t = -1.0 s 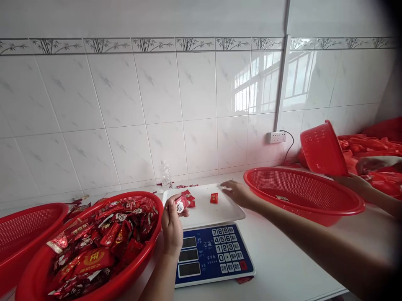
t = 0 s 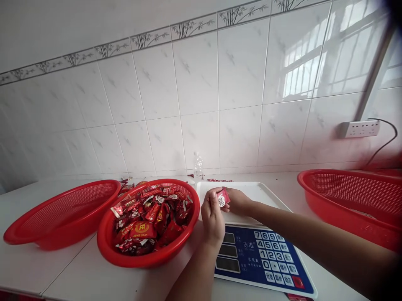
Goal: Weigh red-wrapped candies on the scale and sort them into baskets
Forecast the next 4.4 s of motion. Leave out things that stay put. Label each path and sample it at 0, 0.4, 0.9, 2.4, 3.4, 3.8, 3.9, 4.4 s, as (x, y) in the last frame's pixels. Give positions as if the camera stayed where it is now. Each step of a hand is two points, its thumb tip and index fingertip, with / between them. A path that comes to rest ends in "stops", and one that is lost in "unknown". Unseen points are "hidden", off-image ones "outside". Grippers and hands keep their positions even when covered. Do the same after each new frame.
small red candy with white round label: (223, 198) (222, 200) (243, 202) (258, 200) (279, 208) (284, 208) stops
left hand: (212, 189)/(223, 190) (213, 191)/(224, 191) (220, 192)/(229, 193) (243, 209)/(239, 193) (177, 229)/(178, 222) (175, 222)/(173, 214) (174, 222)/(172, 216) (167, 217)/(170, 207)
right hand: (220, 201)/(220, 204) (247, 178)/(255, 183) (337, 170)/(347, 178) (253, 205)/(249, 202) (253, 204)/(247, 197) stops

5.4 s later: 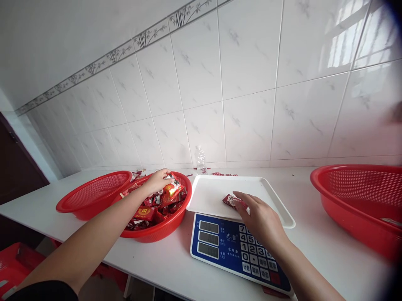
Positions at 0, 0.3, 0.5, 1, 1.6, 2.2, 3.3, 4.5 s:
large red snack packet with cartoon figure: (171, 191) (195, 188) (217, 199) (224, 201) (225, 202) (231, 193) (227, 196) (229, 196)
left hand: (176, 180)/(175, 176) (194, 181)/(192, 179) (216, 192)/(213, 188) (224, 191)/(222, 192) (227, 194)/(228, 195) (235, 193)/(239, 188) (224, 202)/(229, 195) (226, 204)/(234, 210)
right hand: (236, 199)/(231, 195) (231, 202)/(226, 195) (231, 204)/(226, 197) (234, 200)/(230, 206) (232, 201)/(228, 201) (238, 195)/(238, 205) (233, 200)/(233, 211) (231, 206)/(225, 216)

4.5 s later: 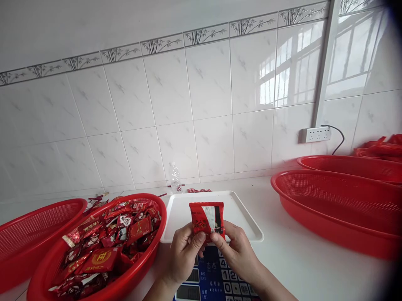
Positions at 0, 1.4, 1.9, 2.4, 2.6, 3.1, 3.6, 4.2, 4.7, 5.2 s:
large red snack packet with cartoon figure: (207, 220) (201, 222) (211, 227) (206, 232) (205, 232) (208, 233) (204, 231) (205, 227) (208, 221) (207, 218)
left hand: (205, 230)/(212, 235) (203, 229)/(206, 237) (216, 241)/(217, 231) (202, 228)/(208, 226) (202, 228)/(207, 223) (207, 229)/(213, 226) (203, 228)/(211, 225) (206, 230)/(214, 228) (211, 240)/(212, 244) (205, 230)/(207, 248)
right hand: (211, 232)/(204, 245) (207, 230)/(209, 246) (215, 224)/(211, 232) (210, 229)/(212, 242) (210, 231)/(211, 240) (212, 227)/(211, 238) (208, 233)/(211, 248) (213, 233)/(213, 246) (212, 228)/(213, 247) (208, 233)/(207, 257)

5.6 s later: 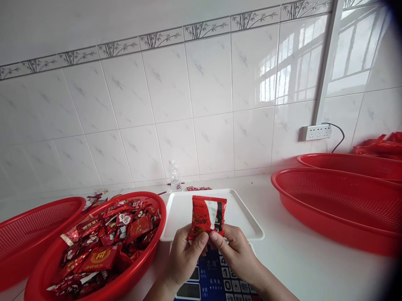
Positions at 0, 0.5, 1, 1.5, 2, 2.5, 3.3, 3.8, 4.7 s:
large red snack packet with cartoon figure: (208, 217) (210, 220) (213, 219) (208, 218) (210, 219) (210, 220) (208, 221) (198, 219) (202, 226)
left hand: (207, 230)/(211, 240) (199, 225)/(201, 234) (208, 231)/(209, 230) (202, 226)/(206, 220) (205, 228)/(207, 226) (209, 231)/(215, 229) (208, 230)/(214, 225) (192, 220)/(193, 213) (200, 224)/(202, 224)
right hand: (209, 232)/(208, 253) (206, 232)/(203, 241) (209, 228)/(203, 238) (213, 225)/(207, 234) (212, 226)/(207, 239) (212, 228)/(207, 240) (216, 223)/(214, 235) (208, 229)/(203, 225) (211, 226)/(207, 217)

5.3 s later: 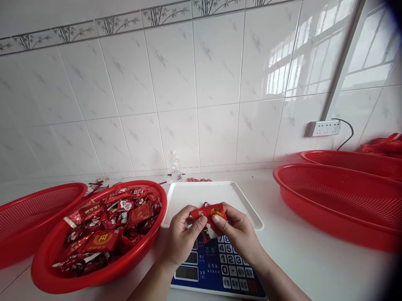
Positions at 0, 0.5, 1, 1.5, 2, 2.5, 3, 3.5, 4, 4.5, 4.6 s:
large red snack packet with cartoon figure: (209, 220) (211, 221) (207, 220) (207, 221) (208, 221) (209, 216) (205, 213) stops
left hand: (207, 217)/(207, 219) (205, 216)/(204, 222) (203, 214)/(204, 216) (203, 214)/(205, 215) (204, 215)/(205, 214) (209, 218)/(213, 211) (203, 214)/(208, 204) (208, 219)/(209, 208) (213, 219)/(215, 226) (211, 220)/(207, 236) (211, 220)/(208, 234)
right hand: (213, 214)/(213, 221) (219, 210)/(215, 220) (209, 217)/(202, 217) (210, 218)/(204, 219) (210, 218)/(205, 220) (213, 217)/(210, 221) (209, 218)/(204, 219) (211, 215)/(209, 220) (213, 219)/(210, 223) (210, 225)/(207, 234) (209, 224)/(208, 234)

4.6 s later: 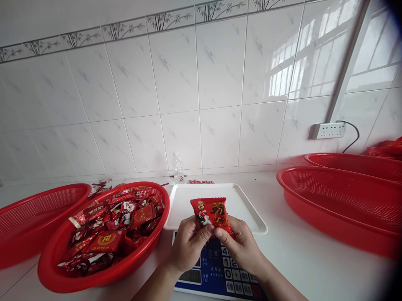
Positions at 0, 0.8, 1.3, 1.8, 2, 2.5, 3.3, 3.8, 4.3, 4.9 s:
left hand: (215, 222)/(212, 237) (212, 224)/(212, 241) (214, 224)/(210, 243) (214, 224)/(212, 243) (215, 225)/(212, 244) (208, 220)/(210, 239) (213, 227)/(210, 240) (213, 223)/(210, 242) (216, 225)/(216, 242) (215, 222)/(217, 219)
right hand: (213, 227)/(211, 237) (215, 228)/(211, 241) (214, 235)/(211, 246) (212, 232)/(212, 248) (213, 232)/(212, 247) (218, 232)/(210, 242) (217, 225)/(210, 236) (218, 232)/(210, 244) (218, 226)/(213, 243) (215, 223)/(211, 225)

